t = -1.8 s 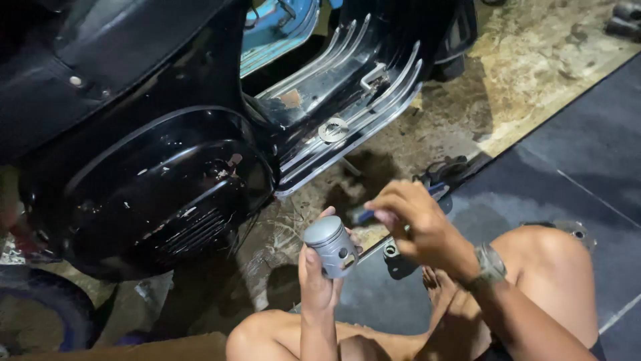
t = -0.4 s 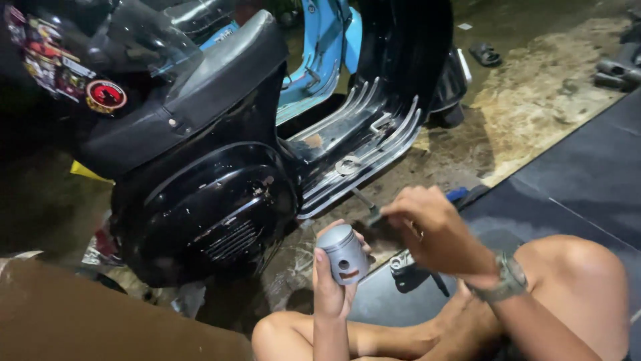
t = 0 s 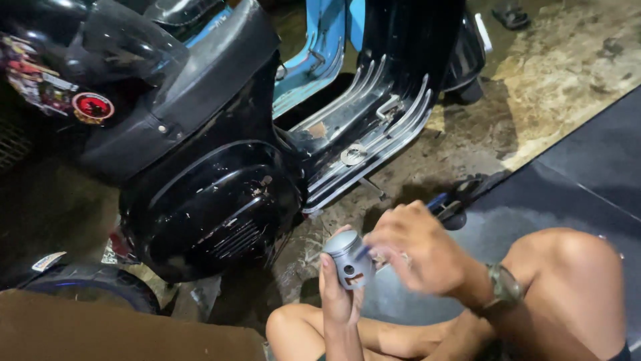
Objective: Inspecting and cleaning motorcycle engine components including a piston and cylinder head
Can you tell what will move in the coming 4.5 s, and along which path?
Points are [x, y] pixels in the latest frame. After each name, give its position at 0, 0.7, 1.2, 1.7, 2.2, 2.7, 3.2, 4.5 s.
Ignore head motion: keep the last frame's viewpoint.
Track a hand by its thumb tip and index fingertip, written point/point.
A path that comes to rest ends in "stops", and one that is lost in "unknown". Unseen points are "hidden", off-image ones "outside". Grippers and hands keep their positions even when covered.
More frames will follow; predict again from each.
silver engine piston: [350, 260] [363, 262] [374, 266] [374, 264] [377, 269] [373, 267] [372, 265] [366, 280]
blue toothbrush: [403, 225] [415, 239] [429, 239] [439, 221] [418, 241] [416, 240] [419, 245] [397, 275]
left hand: [324, 256]/[348, 227] [340, 253]/[366, 235] [355, 257]/[375, 243] [363, 265]/[373, 249] [358, 267]/[381, 256] [358, 265]/[375, 254] [366, 265]/[358, 256] [371, 282]/[355, 268]
right hand: [381, 248]/[367, 245] [401, 246]/[384, 256] [418, 260]/[398, 241] [422, 235]/[412, 227] [404, 256]/[392, 243] [406, 259]/[390, 243] [413, 266]/[392, 245] [383, 280]/[385, 275]

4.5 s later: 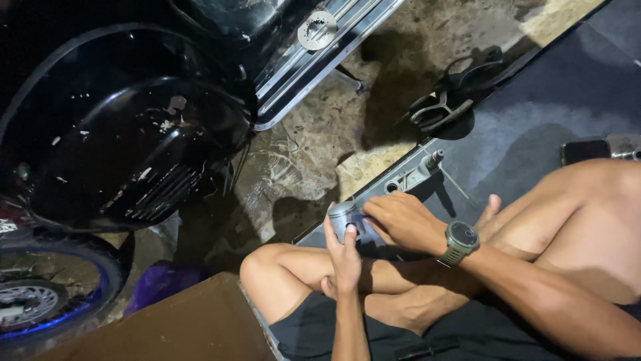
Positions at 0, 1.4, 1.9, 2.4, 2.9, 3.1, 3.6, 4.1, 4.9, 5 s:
blue toothbrush: [386, 216] [389, 213] [392, 213] [390, 217] [394, 214] [397, 215] [393, 219] [401, 211] [394, 206] [397, 204]
left hand: [353, 224]/[331, 205] [333, 228]/[332, 206] [326, 229]/[332, 211] [325, 226]/[333, 211] [326, 228]/[327, 212] [325, 228]/[323, 209] [330, 225]/[321, 204] [331, 227]/[321, 209] [347, 234]/[334, 210] [349, 235]/[331, 205]
right hand: [368, 223]/[371, 217] [369, 221]/[371, 219] [376, 222]/[379, 220] [372, 233]/[373, 229] [381, 231]/[380, 227] [387, 231]/[382, 226] [375, 234]/[376, 232] [382, 229]/[382, 226] [380, 220]/[379, 212] [384, 215]/[382, 211]

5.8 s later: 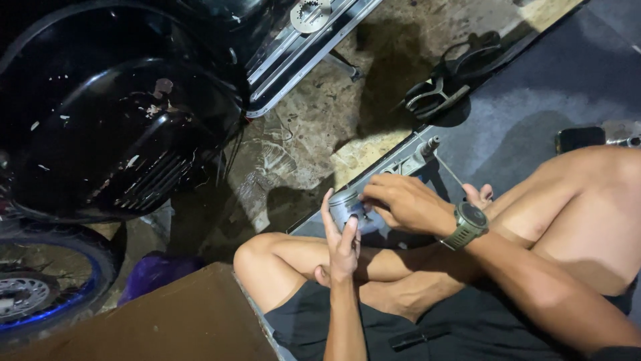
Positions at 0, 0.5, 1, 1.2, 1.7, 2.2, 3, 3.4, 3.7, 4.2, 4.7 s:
left hand: [352, 216]/[326, 189] [338, 215]/[331, 189] [334, 215]/[327, 192] [343, 218]/[328, 196] [339, 214]/[325, 192] [334, 215]/[326, 191] [339, 212]/[332, 191] [334, 213]/[333, 193] [332, 211]/[333, 190] stops

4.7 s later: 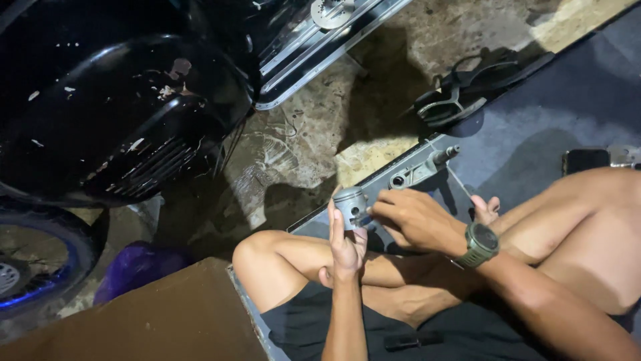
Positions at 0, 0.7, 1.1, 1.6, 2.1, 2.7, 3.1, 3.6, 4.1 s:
blue toothbrush: [391, 208] [396, 205] [405, 199] [399, 205] [406, 197] [405, 189] [404, 195] [407, 192] [399, 196]
right hand: [382, 223]/[379, 218] [381, 221]/[379, 219] [388, 214]/[387, 213] [380, 224]/[379, 219] [384, 219]/[381, 212] [383, 211]/[380, 206] [379, 215]/[379, 211] [380, 205]/[382, 202] [375, 215]/[375, 210]

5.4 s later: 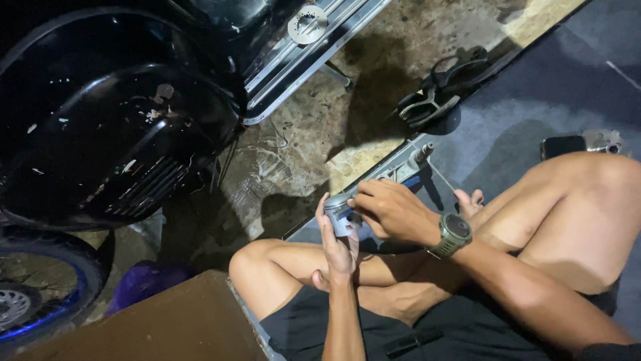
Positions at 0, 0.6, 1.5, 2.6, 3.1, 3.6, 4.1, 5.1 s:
blue toothbrush: [381, 196] [386, 194] [386, 189] [379, 194] [383, 186] [384, 183] [381, 189] [385, 196]
left hand: [322, 219]/[323, 198] [343, 216]/[323, 193] [329, 218]/[331, 200] [328, 225]/[332, 205] [331, 224]/[330, 201] [334, 224]/[330, 200] [344, 220]/[328, 195] [362, 223]/[333, 197]
right hand: [360, 214]/[361, 211] [365, 207]/[368, 208] [367, 204]/[369, 201] [359, 213]/[358, 211] [371, 202]/[368, 199] [370, 199]/[369, 198] [367, 207]/[369, 206] [366, 213]/[367, 210]

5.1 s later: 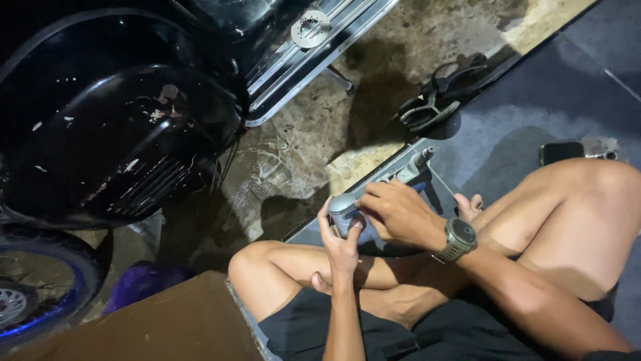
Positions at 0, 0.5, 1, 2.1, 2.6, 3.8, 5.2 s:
silver engine piston: [346, 215] [344, 215] [348, 215] [340, 214] [342, 217] [336, 281] [366, 151]
blue toothbrush: [386, 199] [392, 195] [385, 202] [379, 196] [377, 198] [430, 331] [458, 102]
left hand: [363, 225]/[333, 200] [363, 222]/[331, 200] [365, 224]/[334, 199] [331, 222]/[324, 198] [329, 224]/[335, 201] [306, 299]/[328, 227] [323, 142]/[368, 109]
right hand: [367, 215]/[367, 212] [371, 206]/[374, 204] [361, 215]/[365, 212] [361, 206]/[362, 202] [359, 208]/[363, 207] outside/[388, 352] [423, 143]/[389, 125]

